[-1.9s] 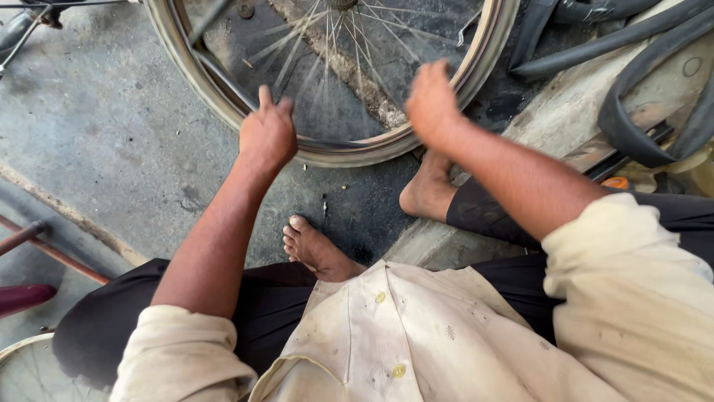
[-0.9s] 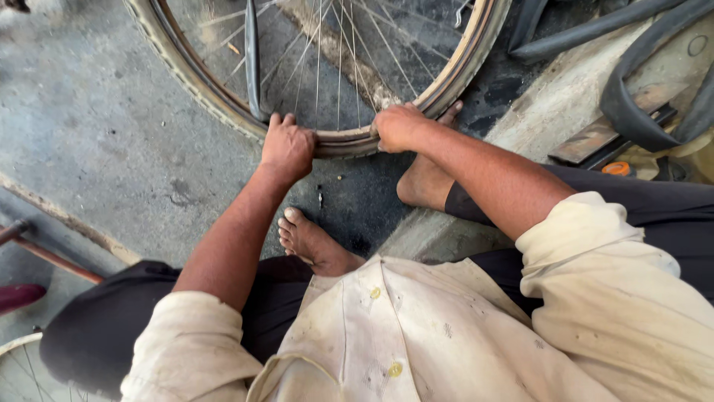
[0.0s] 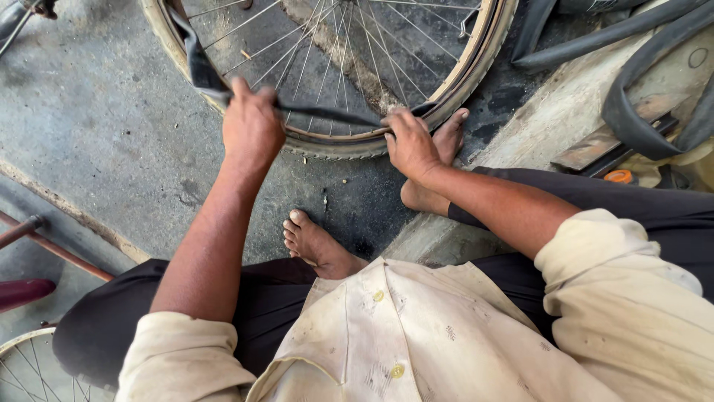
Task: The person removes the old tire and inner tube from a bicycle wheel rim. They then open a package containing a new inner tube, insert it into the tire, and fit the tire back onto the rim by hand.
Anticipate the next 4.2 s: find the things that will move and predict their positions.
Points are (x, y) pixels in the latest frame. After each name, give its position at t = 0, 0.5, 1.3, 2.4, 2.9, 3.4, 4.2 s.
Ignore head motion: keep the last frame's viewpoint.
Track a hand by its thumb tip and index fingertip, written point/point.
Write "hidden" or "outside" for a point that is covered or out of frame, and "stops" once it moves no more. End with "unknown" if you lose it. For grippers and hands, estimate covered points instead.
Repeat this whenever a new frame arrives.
spoked bicycle wheel with tire: (335, 47) (334, 50) (331, 52) (335, 53) (333, 51) (332, 51) outside
black rubber inner tube: (284, 107) (272, 123) (248, 101) (352, 133) (350, 142) hidden hidden
left hand: (269, 111)/(268, 107) (330, 148)/(330, 113) (324, 150)/(321, 149) (333, 166)/(336, 121) (324, 150)/(335, 139) (331, 161)/(335, 151) (411, 130)/(390, 121)
right hand: (385, 138)/(384, 123) (381, 146)/(383, 131) (382, 157)/(380, 142) (371, 131)/(372, 126) (374, 161)/(374, 140) (374, 161)/(372, 144) (446, 41)/(507, 48)

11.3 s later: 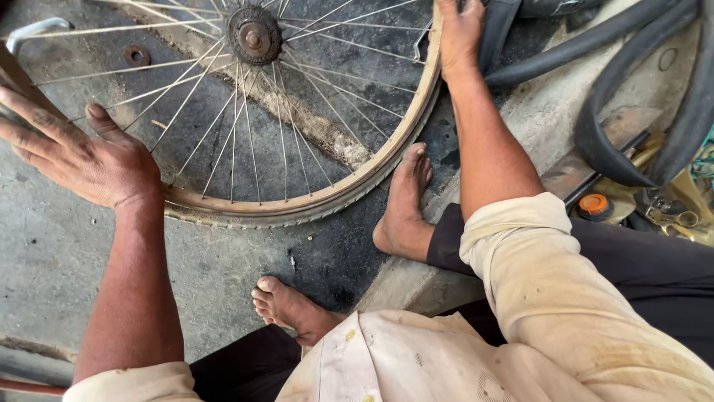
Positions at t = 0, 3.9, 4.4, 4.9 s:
spoked bicycle wheel with tire: (248, 61) (253, 46) (252, 52) (248, 52)
left hand: (89, 99)/outside (66, 143)/outside (64, 142)/outside (70, 140)/outside

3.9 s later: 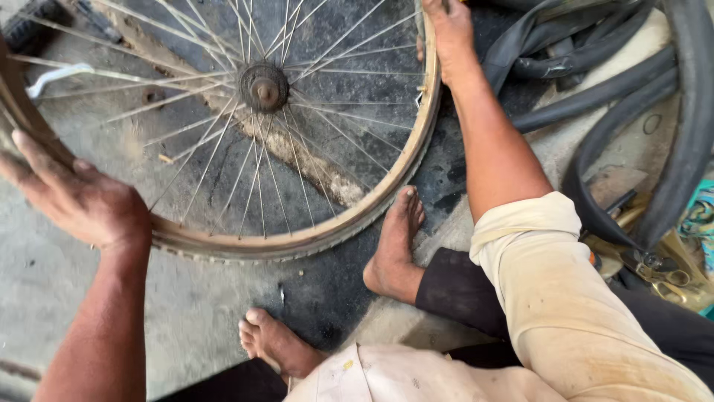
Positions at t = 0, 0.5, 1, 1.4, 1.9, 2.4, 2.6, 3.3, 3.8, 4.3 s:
spoked bicycle wheel with tire: (254, 92) (256, 93) (252, 93) (251, 89) (258, 83) (223, 161) outside (174, 274) (178, 240) (172, 266)
left hand: (71, 170)/(13, 132) (69, 170)/(9, 129) (75, 168)/(8, 126) (76, 154)/outside (65, 179)/(101, 173) outside unknown

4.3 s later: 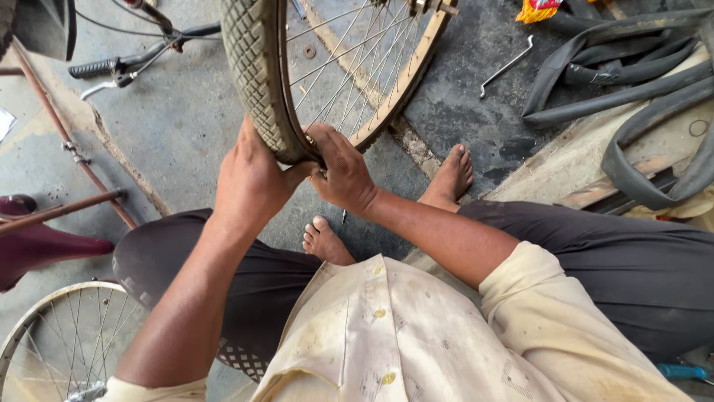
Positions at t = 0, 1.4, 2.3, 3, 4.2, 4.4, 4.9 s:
spoked bicycle wheel with tire: (329, 58) (350, 55) (313, 93) (309, 100) (310, 74) stops
small metal valve core: (344, 216) (344, 216) (344, 216) (339, 213) (299, 111) (294, 116) (294, 115)
left hand: (310, 165)/(270, 115) (281, 137)/(268, 122) (264, 112)/(226, 89) (249, 80)/(224, 70) (279, 69)/(227, 43) (279, 70)/(229, 44) (280, 70)/(229, 34)
right hand: (308, 164)/(306, 126) (331, 135)/(320, 106) (367, 181)/(364, 171) (340, 217)/(343, 215) (306, 107)/(304, 110) (300, 110)/(297, 109) (297, 112)/(298, 112)

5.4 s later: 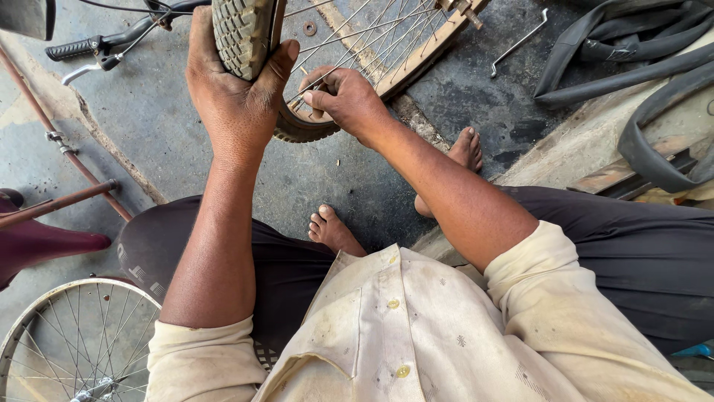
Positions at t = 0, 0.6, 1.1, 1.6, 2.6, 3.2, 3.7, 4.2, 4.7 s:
spoked bicycle wheel with tire: (337, 47) (344, 44) (337, 64) (331, 81) (333, 57) (341, 51) (337, 57) (335, 61) (336, 64)
small metal valve nut: hidden hidden (345, 186) (372, 170) (320, 104) (304, 102) (298, 93) (296, 95) (296, 102)
right hand: (306, 97)/(304, 93) (302, 98)/(302, 97) (354, 197)/(347, 187) (371, 177)/(371, 171) (326, 103)/(320, 94) (311, 98)/(310, 94) (298, 90)/(302, 93) (298, 90)/(302, 102) (301, 97)/(307, 106)

